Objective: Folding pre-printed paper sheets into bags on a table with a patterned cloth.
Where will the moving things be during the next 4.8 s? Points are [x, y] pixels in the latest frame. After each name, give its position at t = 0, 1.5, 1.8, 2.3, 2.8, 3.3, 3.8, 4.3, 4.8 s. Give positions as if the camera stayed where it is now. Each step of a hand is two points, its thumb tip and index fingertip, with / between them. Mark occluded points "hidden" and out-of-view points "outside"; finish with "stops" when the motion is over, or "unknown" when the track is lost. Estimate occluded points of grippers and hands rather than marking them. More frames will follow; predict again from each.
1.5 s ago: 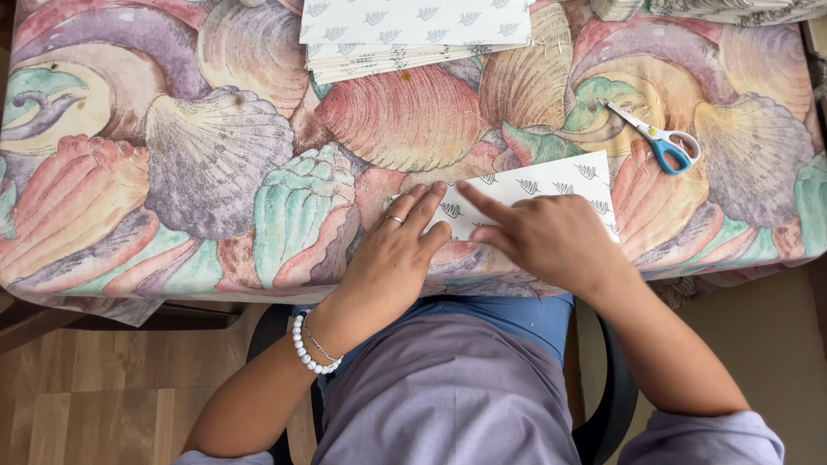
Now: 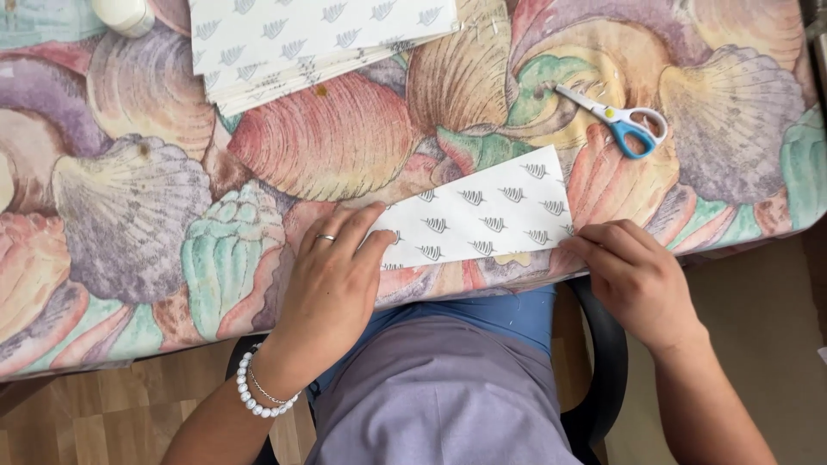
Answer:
folded leaf-print paper bag: [468, 217] outside outside stops
printed white paper sheets: [323, 28] [323, 28] [323, 28] outside outside outside outside outside [406, 193]
left hand: [376, 255]/[392, 238] [261, 203]/[223, 144] [168, 45]/outside [265, 76]/[245, 56] [260, 76]/[268, 72] [268, 68]/[267, 67] [265, 54]/[230, 24] [329, 119]/[292, 39] [307, 191]/[314, 170]
right hand: [597, 242]/[568, 241] outside [326, 58]/[308, 39] [348, 38]/[343, 7] [309, 62]/[306, 46] [324, 34]/[327, 25] [317, 38]/[322, 31] outside [420, 309]/[431, 242]

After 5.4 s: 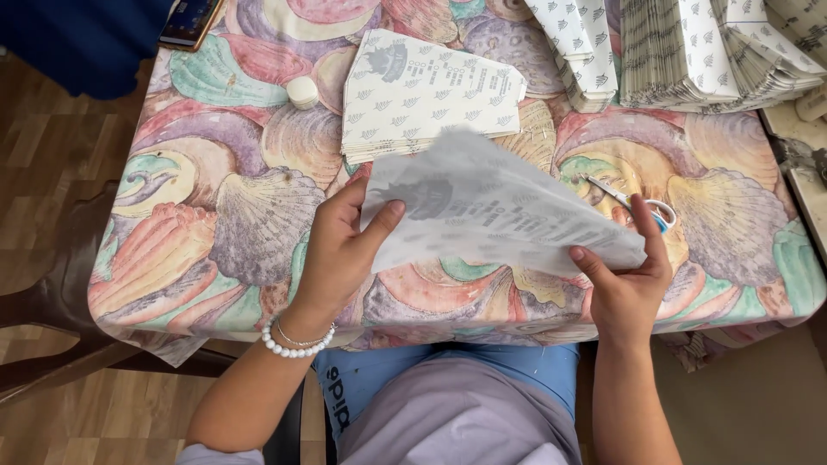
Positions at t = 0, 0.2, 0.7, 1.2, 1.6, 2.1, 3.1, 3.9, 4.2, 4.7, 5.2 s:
printed white paper sheets: [491, 207] [500, 237] [495, 212] [491, 199] [490, 202] [492, 208] [487, 189] [471, 188] [472, 186] [490, 273] [490, 272]
left hand: [398, 199]/[404, 188] [412, 219]/[425, 207] [405, 195]/[405, 187] [403, 205]/[411, 196] [407, 204]/[411, 191] [395, 202]/[400, 196] [401, 204]/[407, 197] [404, 199]/[402, 196] [400, 201]/[401, 192] [417, 264]/[413, 247] [421, 203]/[429, 197]
right hand: [571, 252]/[649, 198] [570, 245]/[646, 200] [575, 234]/[664, 190] [561, 232]/[632, 190] [565, 231]/[633, 194] [559, 233]/[620, 195] [564, 224]/[614, 187] [532, 162]/[546, 140] [521, 159]/[523, 155] [500, 205]/[497, 205] [479, 205]/[472, 199]

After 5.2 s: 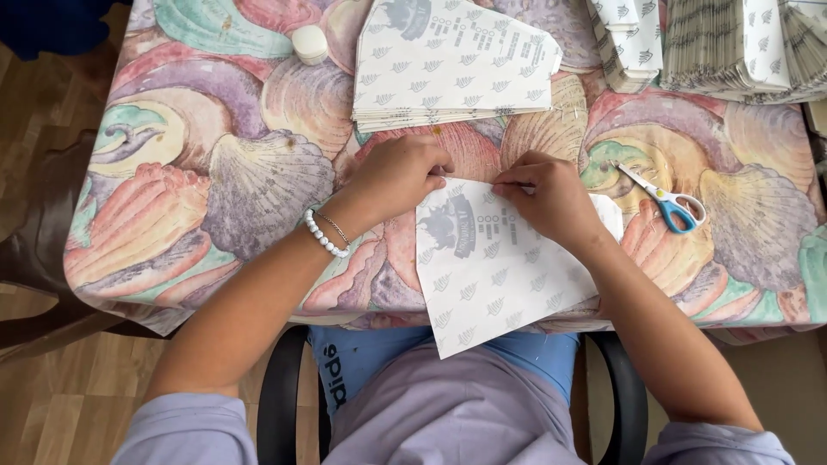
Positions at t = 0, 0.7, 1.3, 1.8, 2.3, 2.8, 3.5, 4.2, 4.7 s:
printed white paper sheets: [507, 258] [503, 241] [521, 202] [515, 202] [509, 196] [497, 252] [476, 264] [472, 263] [468, 263]
left hand: [438, 180]/[447, 174] [450, 200]/[430, 156] [422, 181]/[420, 179] [418, 185]/[427, 181] [419, 188]/[430, 184] [404, 233]/[409, 227] [407, 187]/[416, 179] [394, 180]/[399, 192] [402, 181]/[405, 196]
right hand: [502, 187]/[495, 180] [527, 180]/[527, 175] [605, 241]/[685, 172] [596, 229]/[668, 181] [569, 189]/[583, 177] [541, 211]/[545, 201] [470, 197]/[471, 194] [474, 202]/[477, 200] [466, 210]/[459, 206]

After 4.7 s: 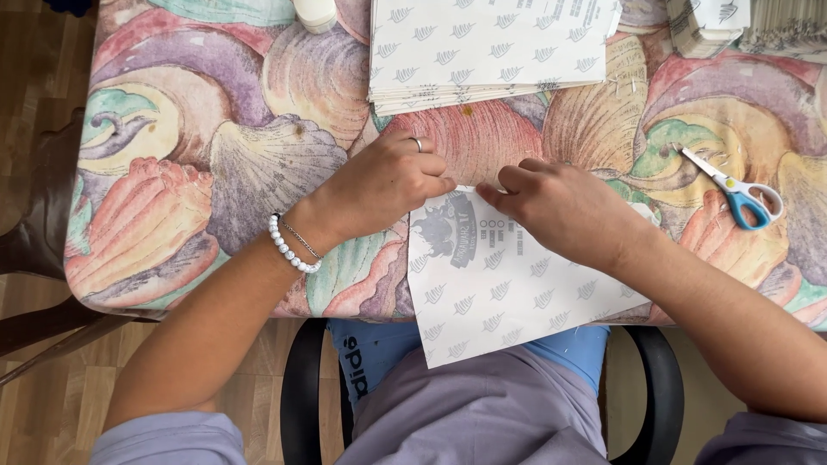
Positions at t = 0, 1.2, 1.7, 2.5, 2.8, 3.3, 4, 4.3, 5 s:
printed white paper sheets: [510, 269] [514, 273] [519, 276] [526, 274] stops
left hand: [435, 174]/[438, 191] [403, 177]/[420, 190] [453, 224]/[481, 190] [454, 229]/[499, 186] [451, 230]/[497, 190] [447, 225]/[490, 192] [450, 222]/[502, 192] [464, 222]/[505, 191] [491, 233]/[530, 197]
right hand: [508, 207]/[500, 201] [509, 206]/[498, 201] [526, 204]/[489, 186] [644, 220]/[577, 205] [637, 218]/[576, 205] [622, 218]/[543, 196] [632, 219]/[608, 212] [627, 217]/[621, 220] [648, 218]/[575, 198]

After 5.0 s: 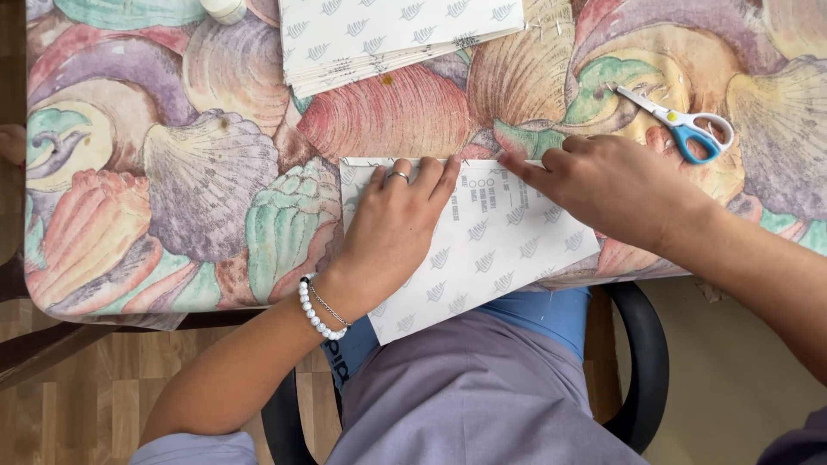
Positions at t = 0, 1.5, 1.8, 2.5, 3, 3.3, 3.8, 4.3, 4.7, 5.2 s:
printed white paper sheets: [465, 240] [468, 235] [502, 200] [435, 97] [503, 146] [542, 196] [476, 162] [484, 173] stops
left hand: [422, 200]/[454, 158] [454, 191]/[471, 153] [467, 158]/[464, 141] [382, 162]/[383, 136] [276, 234]/[142, 23] [389, 165]/[404, 149] [367, 197]/[378, 174] [382, 232]/[398, 220] [390, 237]/[402, 227] [385, 243]/[396, 236]
right hand: [583, 165]/[508, 154] [650, 198]/[618, 155] [639, 207]/[710, 147] [484, 121]/outside [600, 148]/[586, 89] [543, 150]/[505, 120] [431, 295]/[422, 247] [446, 274]/[444, 240] [475, 211]/[464, 210] [480, 215]/[473, 213]

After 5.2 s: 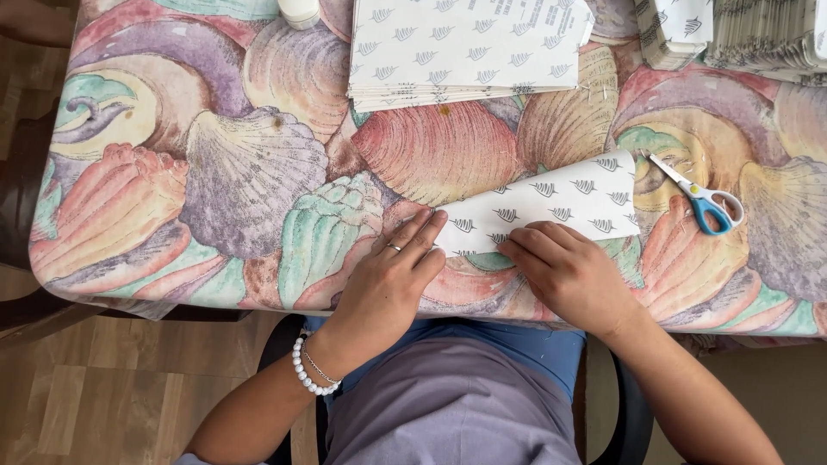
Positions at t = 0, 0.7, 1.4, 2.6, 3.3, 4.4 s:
left hand: [423, 266]/[436, 261] [406, 266]/[432, 262] [430, 265]/[450, 258] [429, 260]/[440, 249] [460, 257]/[492, 251] [463, 263]/[487, 237]
right hand: [517, 252]/[509, 249] [592, 174]/[594, 161] [584, 247]/[570, 243] [582, 180]/[577, 175] [589, 251]/[576, 234] [520, 223]/[512, 171]

